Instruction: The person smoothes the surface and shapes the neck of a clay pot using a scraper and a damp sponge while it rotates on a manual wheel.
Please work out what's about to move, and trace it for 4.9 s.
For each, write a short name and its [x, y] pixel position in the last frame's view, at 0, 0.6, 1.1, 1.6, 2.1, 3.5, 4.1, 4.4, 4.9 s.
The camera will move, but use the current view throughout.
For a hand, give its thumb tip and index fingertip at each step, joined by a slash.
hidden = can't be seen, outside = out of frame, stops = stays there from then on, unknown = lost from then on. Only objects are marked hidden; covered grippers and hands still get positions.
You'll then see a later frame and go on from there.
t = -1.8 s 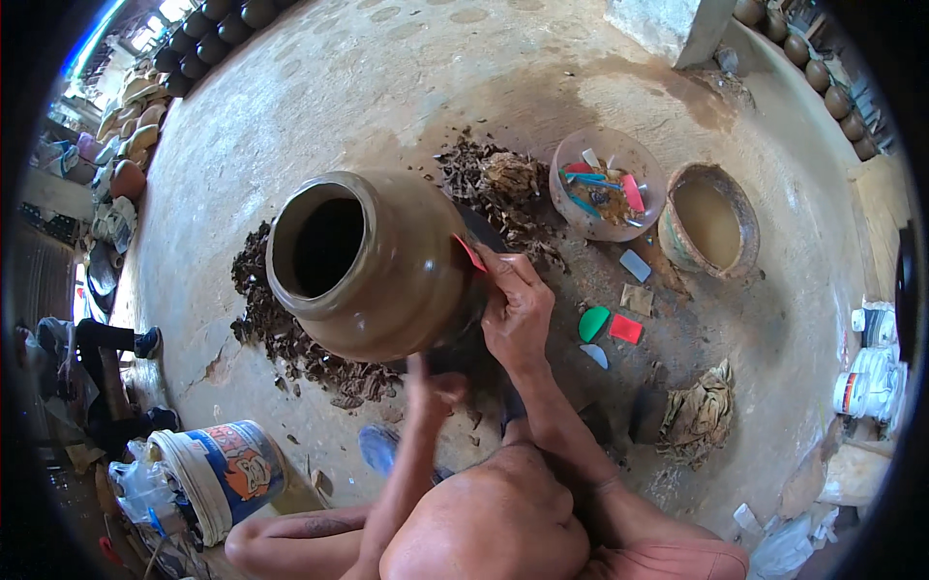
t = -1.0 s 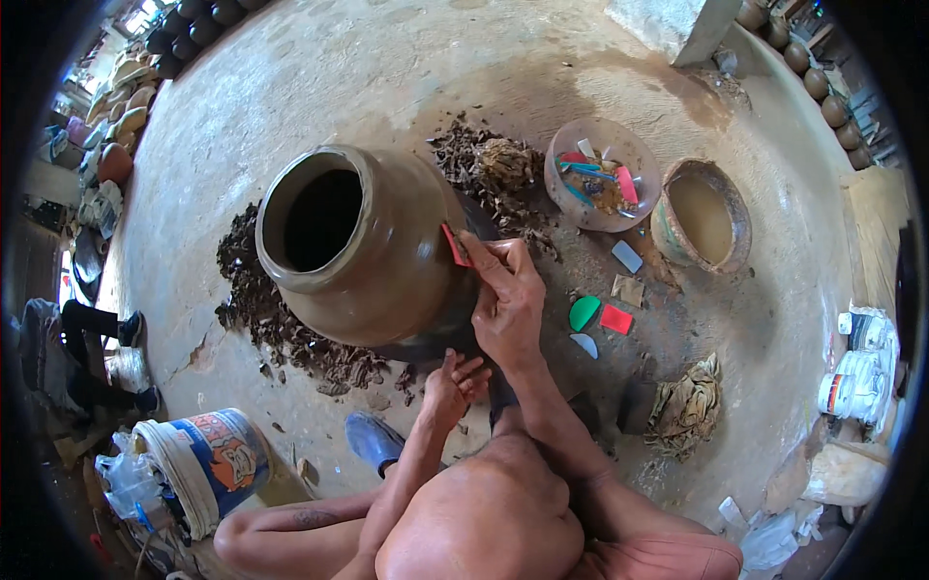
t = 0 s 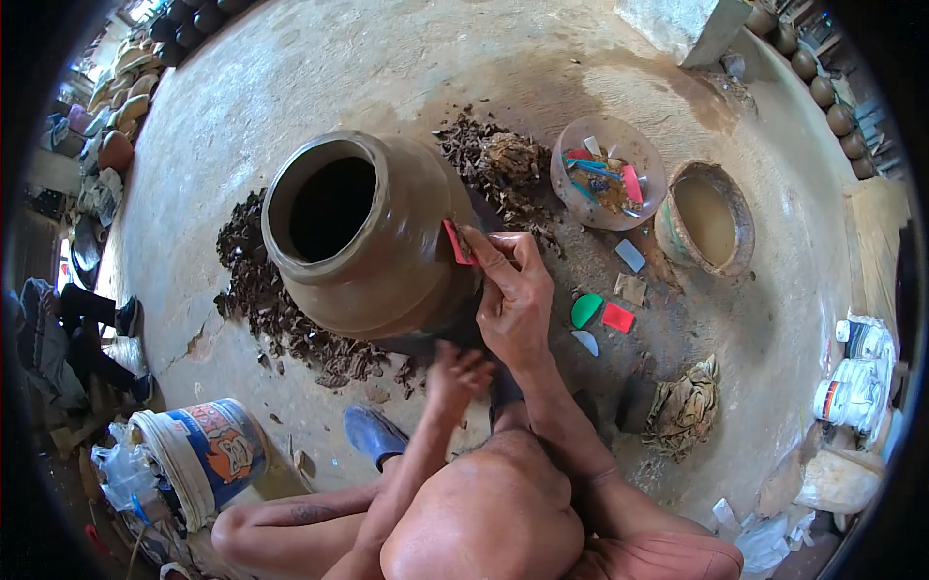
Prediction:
red plastic scraper: [459, 242] [439, 245] [428, 248] [417, 251] [418, 251] [414, 288] [460, 241] [426, 256] [430, 270]
wet brown clay pot: [369, 235] [360, 235] [358, 233] [355, 238] [352, 236] [342, 237] [344, 237] [319, 241] [325, 244]
dark manual pottery wheel: [440, 275] [430, 274] [422, 274] [417, 276] [414, 277] [424, 267] [426, 265] [408, 265] [417, 266]
left hand: [418, 333]/[445, 335] [373, 324]/[390, 322] [350, 319]/[370, 315] [345, 317]/[361, 314] [344, 312]/[365, 307] [347, 302]/[371, 297] [375, 327]/[403, 330] [383, 328]/[404, 328] [402, 336]/[406, 321]
right hand: [495, 274]/[466, 225] [480, 276]/[445, 228] [471, 282]/[428, 231] [469, 280]/[418, 230] [469, 273]/[411, 231] [466, 299]/[437, 257] [488, 257]/[474, 229] [474, 271]/[462, 246] [461, 289]/[452, 261]

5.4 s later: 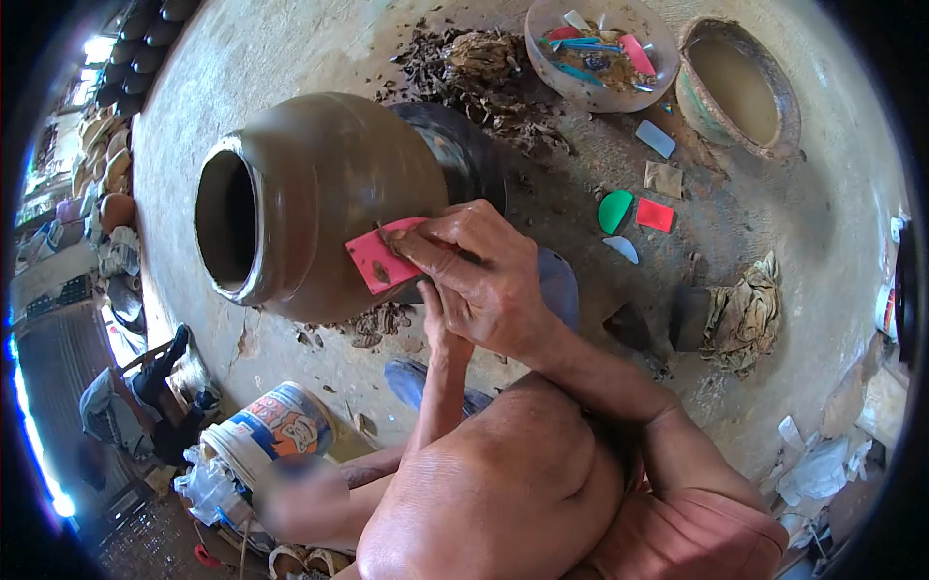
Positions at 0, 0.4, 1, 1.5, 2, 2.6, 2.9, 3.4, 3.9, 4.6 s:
red plastic scraper: [383, 255] [417, 182] [417, 175] [422, 215] [415, 227] [417, 225] [430, 216] [425, 213] [425, 223] [431, 216]
wet brown clay pot: [321, 207] [316, 206] [316, 206] [312, 208] [307, 211] [300, 215] [308, 208] [304, 213] stops
left hand: [400, 276]/[418, 259] [331, 249]/[353, 232] [393, 274]/[423, 269] [383, 275]/[407, 258] [368, 275]/[387, 266] [360, 275]/[381, 257] [393, 269]/[417, 255] [381, 268]/[407, 257] [362, 270]/[382, 258] [424, 284]/[442, 272]
right hand: [428, 270]/[399, 239] [463, 204]/[437, 176] [463, 191]/[442, 162] [459, 231]/[438, 198] [457, 236]/[438, 208] [452, 234]/[437, 212] [467, 236]/[450, 210] [456, 235]/[446, 209] [455, 244]/[446, 221] [458, 235]/[449, 213]

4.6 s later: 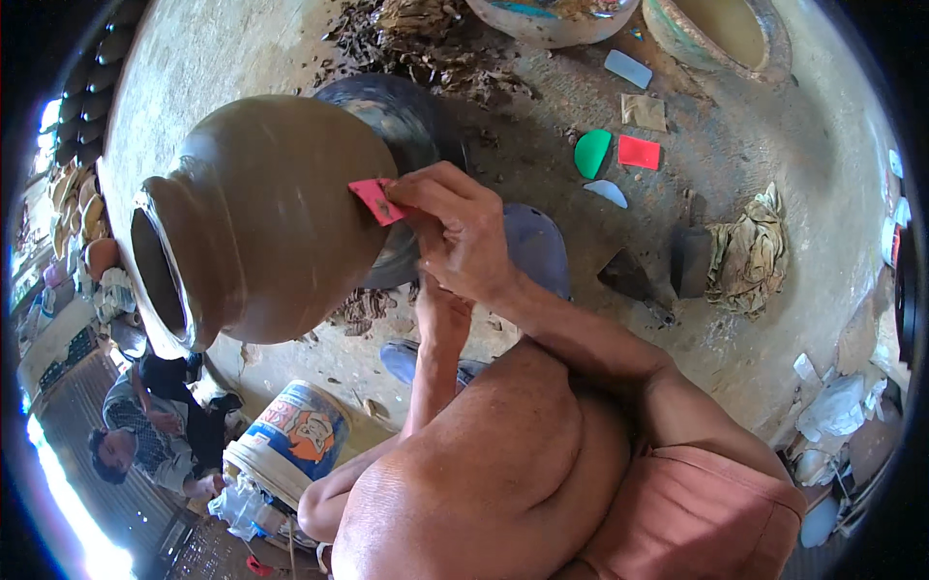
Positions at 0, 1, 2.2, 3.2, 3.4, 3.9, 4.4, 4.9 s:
red plastic scraper: [376, 200] [393, 181] [398, 182] [412, 199] [405, 96] [378, 252] [217, 109] [337, 337]
wet brown clay pot: [266, 222] [261, 221] [251, 232] [244, 235] [250, 234] [262, 226] [293, 204] [293, 210]
dark manual pottery wheel: [388, 174] [384, 174] [375, 178] [364, 181] [373, 185] [378, 175] [393, 186] [383, 176]
left hand: [400, 262]/[418, 244] [355, 257]/[383, 241] [386, 271]/[415, 260] [301, 261]/[316, 244] [311, 250]/[324, 231] [338, 252]/[345, 229] [354, 253]/[352, 243] [394, 268]/[401, 251]
right hand: [412, 213]/[394, 193] [428, 199]/[406, 181] [422, 197]/[403, 181] [425, 213]/[411, 197] [414, 122]/[399, 102] [429, 237]/[399, 216] [326, 81]/[271, 70] [403, 314]/[356, 303]

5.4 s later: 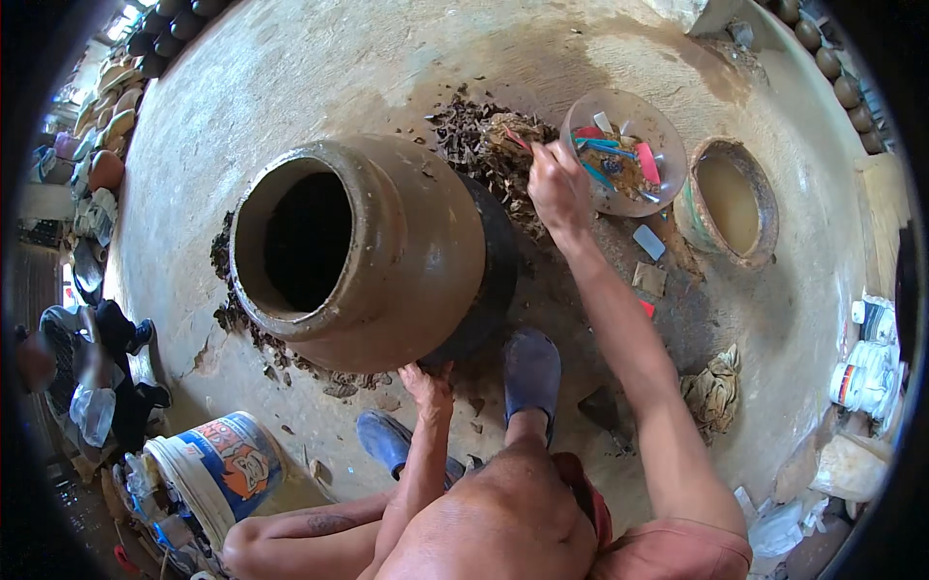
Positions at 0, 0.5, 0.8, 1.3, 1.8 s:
red plastic scraper: [520, 142] [486, 125] [528, 135] [555, 240] [555, 240]
wet brown clay pot: [359, 252] [373, 253] [369, 251] [323, 244] [322, 245]
dark manual pottery wheel: [440, 271] [440, 271] [445, 271] [424, 266] [419, 270]
left hand: [398, 350]/[401, 341] [402, 351]/[403, 343] [397, 350]/[404, 344] [380, 342]/[396, 331] [382, 341]/[392, 331]
right hand: [536, 160]/[533, 148] [514, 136]/[516, 135] [541, 153]/[541, 145] [627, 291]/[656, 263] [696, 382]/[703, 379]

